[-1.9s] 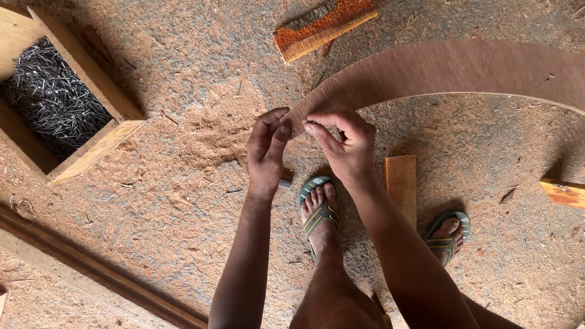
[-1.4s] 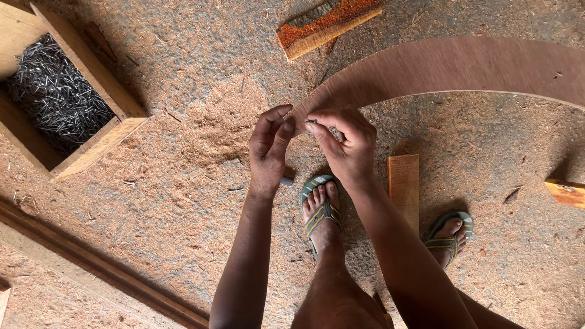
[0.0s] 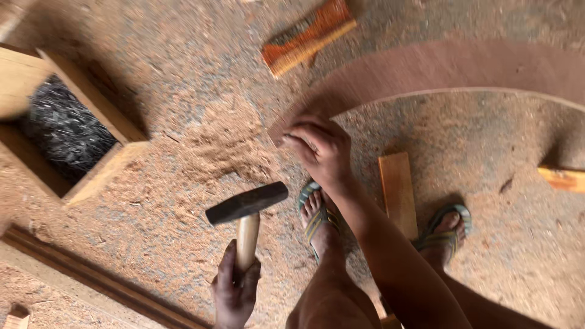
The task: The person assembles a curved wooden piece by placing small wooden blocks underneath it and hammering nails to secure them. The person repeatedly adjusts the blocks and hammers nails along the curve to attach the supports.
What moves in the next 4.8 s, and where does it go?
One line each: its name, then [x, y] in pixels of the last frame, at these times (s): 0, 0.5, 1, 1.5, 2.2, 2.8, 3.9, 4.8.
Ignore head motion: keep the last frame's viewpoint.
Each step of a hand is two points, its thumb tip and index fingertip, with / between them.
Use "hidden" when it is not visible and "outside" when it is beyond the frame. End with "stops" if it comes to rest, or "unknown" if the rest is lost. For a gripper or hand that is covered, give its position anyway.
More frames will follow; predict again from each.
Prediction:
curved plywood strip: [539, 69] [533, 69] [536, 69] [539, 68] [544, 70] [549, 72] [554, 71] [554, 67]
wooden-handled hammer: [247, 236] [247, 196] [247, 200] [257, 182] [253, 179] [246, 201] [231, 239] [266, 186]
small steel nail: [284, 136] hidden hidden hidden [308, 141] stops
left hand: [255, 264]/[232, 245] [238, 233]/[218, 214] [236, 225]/[226, 206] [238, 221]/[228, 198] [242, 222]/[228, 196] [237, 240]/[220, 225] [231, 228]/[225, 212] [242, 222]/[233, 206]
right hand: [283, 135]/[290, 132] [287, 135]/[289, 133] [290, 136]/[290, 133] [288, 138]/[295, 136] [338, 131]/[340, 123] [311, 126]/[306, 125] [307, 123]/[304, 135] [306, 121]/[306, 133]

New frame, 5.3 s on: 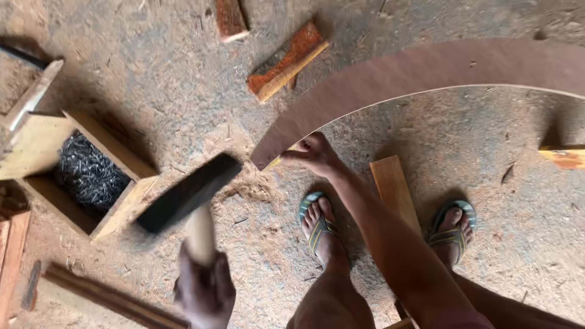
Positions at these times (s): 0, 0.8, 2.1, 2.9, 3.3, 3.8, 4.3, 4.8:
curved plywood strip: [495, 62] [476, 51] [461, 56] [477, 67] [478, 69] [480, 78] [470, 76] [459, 80]
wooden-handled hammer: [199, 228] [212, 204] [268, 255] stops
yellow wooden block: [276, 162] [276, 161] [280, 199] [272, 170] [275, 173] hidden hidden hidden
yellow-orange wooden block: [564, 158] [564, 158] [537, 128] [537, 157] stops
left hand: [222, 254]/[192, 236] [225, 243]/[197, 227] [241, 204]/[243, 192] [253, 181]/[244, 171] [263, 188]/[243, 177] [273, 179]/[253, 173] [269, 183]/[254, 175] [269, 183]/[254, 178]
right hand: [281, 156]/[293, 148] [275, 148]/[288, 144] [278, 140]/[265, 143] [274, 165]/[273, 146] [278, 173]/[277, 156] [280, 179]/[277, 157] [280, 184]/[277, 163] [274, 183]/[276, 167]

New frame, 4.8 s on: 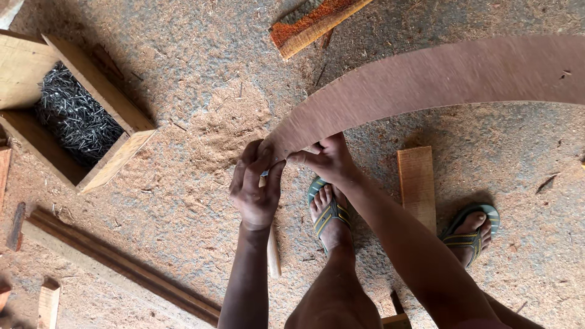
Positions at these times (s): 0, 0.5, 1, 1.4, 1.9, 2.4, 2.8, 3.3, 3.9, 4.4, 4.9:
curved plywood strip: [571, 69] [584, 66] [568, 67] [579, 60] [583, 57] [580, 56] [574, 56] [563, 56] [557, 60] [549, 56] [548, 60]
small steel nail: hidden hidden hidden hidden [347, 179] [332, 181] [317, 159] [288, 134] [286, 135] [290, 134] [290, 139]
left hand: [284, 160]/[268, 152] [287, 163]/[271, 150] [274, 170]/[263, 155] [271, 164]/[265, 151] [273, 155]/[271, 159] [275, 157]/[267, 157] [276, 156]/[267, 158] [278, 157]/[269, 155] [273, 156]/[269, 150] [273, 153]/[269, 148] [262, 159]/[258, 149]
right hand: [289, 160]/[294, 142] [293, 159]/[304, 145] [288, 162]/[292, 139] [300, 144]/[320, 137] [348, 173]/[347, 162] [337, 174]/[331, 165] [323, 165]/[323, 160] [291, 134]/[300, 132] [290, 140]/[285, 132] [293, 136]/[295, 129] [291, 140]/[294, 135]

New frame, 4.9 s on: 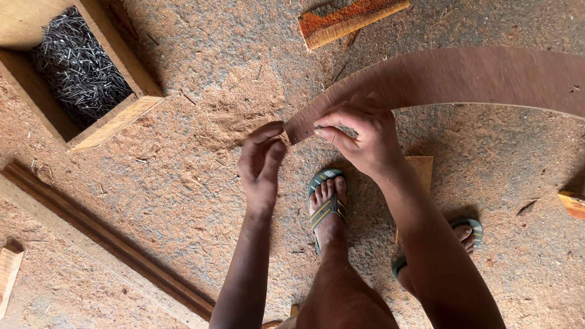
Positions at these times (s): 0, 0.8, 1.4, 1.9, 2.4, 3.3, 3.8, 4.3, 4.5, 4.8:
curved plywood strip: [578, 86] outside outside stops
wooden-handled hammer: hidden [261, 201] [275, 195] [268, 186] [273, 179] [270, 184] [264, 171] [251, 162] [259, 289] [256, 174]
left hand: [280, 145]/[277, 134] [269, 214]/[262, 208] [254, 222]/[237, 198] [247, 222]/[231, 195] [245, 217]/[233, 186] [245, 219]/[233, 194] [239, 209]/[227, 179] [230, 204]/[216, 175] [254, 257]/[214, 237] [236, 212]/[215, 190]
right hand: [316, 130]/[321, 124] [314, 127]/[318, 126] [318, 126]/[317, 122] [315, 128]/[319, 124] [312, 131]/[319, 128] [314, 136]/[305, 103] stops

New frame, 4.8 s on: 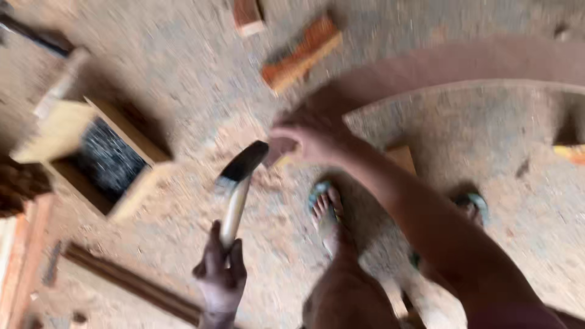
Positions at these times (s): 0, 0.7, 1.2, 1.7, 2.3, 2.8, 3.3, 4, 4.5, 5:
curved plywood strip: [503, 59] [497, 60] [497, 61] [490, 63] [495, 60] [480, 62] [521, 42] [528, 57] [511, 51] [485, 40]
wooden-handled hammer: [237, 199] [251, 189] [227, 231] [252, 195] [246, 205] [247, 224] stops
yellow wooden block: [284, 160] [284, 160] [284, 160] [284, 160] [284, 160] [293, 155] [297, 121] [302, 82] [297, 97] [293, 111]
bark-edged wooden block: [247, 16] [247, 16] [247, 16] [247, 16] [247, 16] [247, 16] [247, 16] outside [220, 20] [201, 87]
left hand: [236, 237]/[214, 222] [246, 235]/[230, 220] [241, 246]/[223, 237] [250, 232]/[237, 218] [257, 207]/[235, 196] [280, 161]/[261, 139] [282, 144]/[268, 115] [269, 41]/[238, 18] [188, 57]/[203, 56] [182, 118]/[183, 116]
right hand: [288, 159]/[273, 136] [289, 154]/[279, 139] [291, 159]/[277, 133] [281, 156]/[270, 128] [288, 161]/[275, 131] [332, 144]/[333, 133] [420, 67]/[422, 72] [430, 82]/[434, 84] [424, 77]/[427, 78] [453, 46]/[437, 61]

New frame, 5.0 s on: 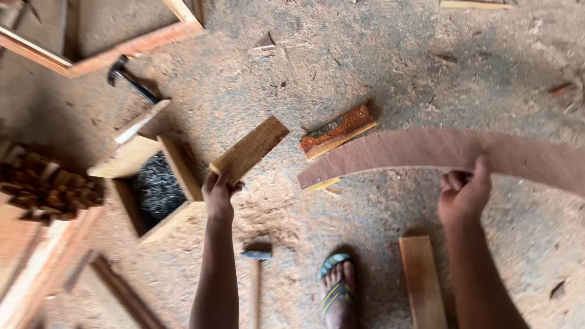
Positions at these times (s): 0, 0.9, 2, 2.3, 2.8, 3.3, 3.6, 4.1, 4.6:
curved plywood strip: [512, 157] [540, 165] [545, 167] [541, 165] [537, 163] [526, 161] [533, 162] [543, 163] [548, 164]
bark-edged wooden block: [250, 151] [420, 208] [439, 182] [427, 209] [414, 243] [408, 245] [418, 221] [447, 224] [446, 231]
left hand: [227, 169]/[229, 167] [404, 217]/[402, 200] [428, 179]/[423, 171] [388, 189]/[393, 189] [365, 208]/[381, 209] [367, 209]/[386, 212] [361, 205]/[375, 207] [399, 242]/[391, 220] [382, 246]/[384, 224]
right hand: [481, 156]/[464, 165] [516, 166]/[509, 169] [514, 168]/[505, 178] [508, 168]/[503, 181] [511, 166]/[498, 187] [503, 166]/[492, 197] [505, 164]/[491, 188] [513, 167]/[495, 174] [516, 167]/[502, 172]

